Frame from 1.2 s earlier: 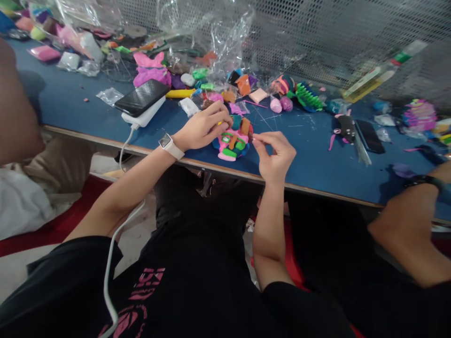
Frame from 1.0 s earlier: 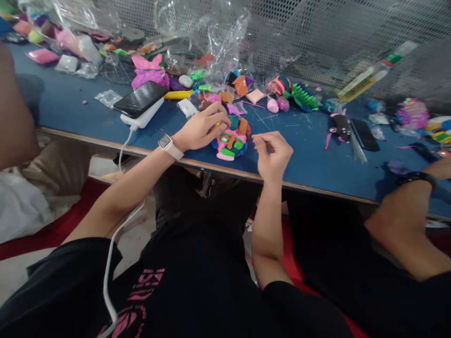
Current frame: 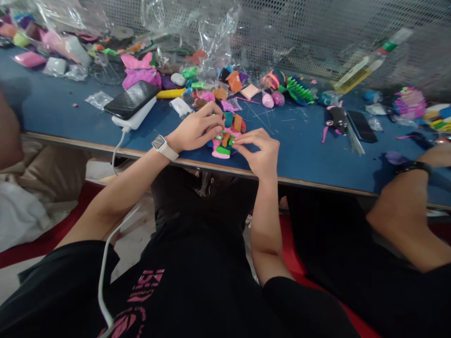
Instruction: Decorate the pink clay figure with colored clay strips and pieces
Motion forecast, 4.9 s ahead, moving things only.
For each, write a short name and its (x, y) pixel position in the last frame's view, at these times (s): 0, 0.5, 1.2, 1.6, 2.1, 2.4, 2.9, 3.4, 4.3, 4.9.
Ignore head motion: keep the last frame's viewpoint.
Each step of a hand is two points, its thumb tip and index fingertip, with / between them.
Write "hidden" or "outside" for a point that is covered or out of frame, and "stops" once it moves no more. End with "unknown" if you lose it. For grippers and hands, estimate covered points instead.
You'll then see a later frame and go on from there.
left hand: (221, 131)/(224, 132) (221, 130)/(223, 132) (222, 131)/(222, 131) (221, 131)/(222, 132) (220, 128)/(224, 127) (224, 139)/(225, 132) (217, 129)/(226, 124) (216, 127)/(225, 126) (218, 141)/(222, 136) (223, 143)/(222, 137)

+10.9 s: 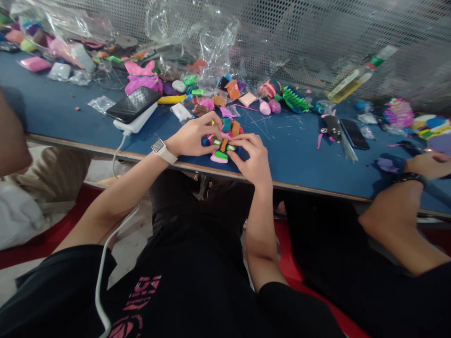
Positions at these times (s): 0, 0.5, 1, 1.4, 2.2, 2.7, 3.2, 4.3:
right hand: (229, 149)/(228, 146) (232, 148)/(231, 148) (232, 147)/(230, 149) (232, 147)/(229, 149) (236, 149)/(232, 150) (238, 148)/(232, 149) (238, 150)/(234, 149) (235, 148)/(235, 151)

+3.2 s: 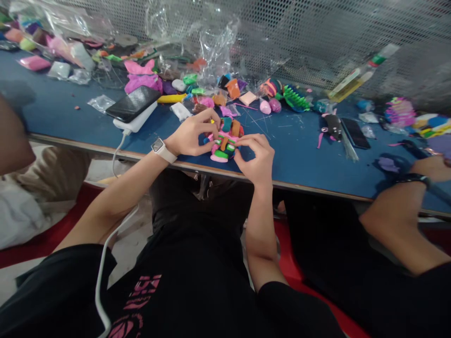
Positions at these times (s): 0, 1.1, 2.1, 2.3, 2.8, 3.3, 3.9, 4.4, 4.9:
left hand: (217, 145)/(215, 143) (218, 145)/(216, 142) (216, 145)/(216, 142) (217, 144)/(216, 142) (217, 143)/(215, 142) (219, 142)/(215, 141) (237, 172)/(241, 168) (244, 181)/(239, 171) (243, 145)/(237, 148)
right hand: (238, 149)/(234, 148) (235, 147)/(235, 150) (244, 149)/(241, 153) (245, 148)/(241, 153) (242, 142)/(236, 150) (242, 142)/(237, 153) (234, 165)/(225, 182) (236, 168)/(226, 182) (234, 144)/(231, 154)

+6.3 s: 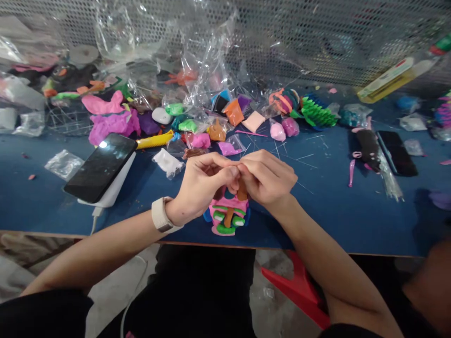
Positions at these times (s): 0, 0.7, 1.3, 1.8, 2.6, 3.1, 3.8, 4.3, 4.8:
left hand: (249, 169)/(235, 173) (253, 193)/(241, 183) (255, 192)/(239, 184) (259, 198)/(240, 189) (242, 188)/(249, 190) (249, 190)/(255, 195) (243, 187)/(249, 193) (251, 197)/(251, 195) (251, 201)/(250, 198)
right hand: (237, 166)/(232, 172) (240, 172)/(237, 184) (241, 175)/(234, 185) (234, 185)/(239, 197) (242, 194)/(254, 207) (244, 197)/(256, 212) (240, 193)/(254, 206) (239, 197)/(250, 213) (237, 206)/(249, 215)

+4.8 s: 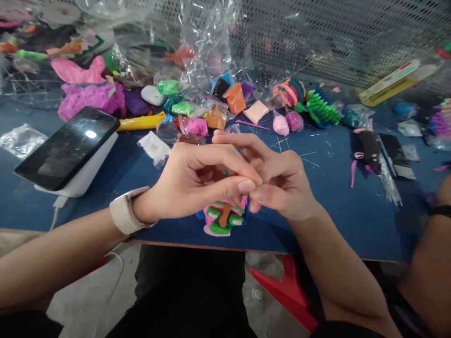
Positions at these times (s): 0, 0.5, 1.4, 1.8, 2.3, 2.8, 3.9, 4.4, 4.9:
pink clay figure with colored strips: (225, 211) (225, 211) (225, 211) (225, 211) (227, 216) (238, 220) (239, 204) (230, 202) (228, 202)
left hand: (260, 190)/(256, 188) (256, 177)/(249, 175) (204, 147)/(201, 158) (209, 153)/(207, 163) (216, 143)/(216, 152) (244, 172)/(236, 164) (235, 161)/(234, 154) (228, 150)/(229, 151) (233, 159)/(233, 153)
right hand: (239, 198)/(253, 210) (240, 186)/(252, 187) (220, 170)/(217, 159) (218, 169)/(213, 160) (225, 153)/(223, 158) (241, 158)/(230, 154) (245, 159)/(235, 154) (241, 165)/(228, 157) (237, 163)/(231, 157)

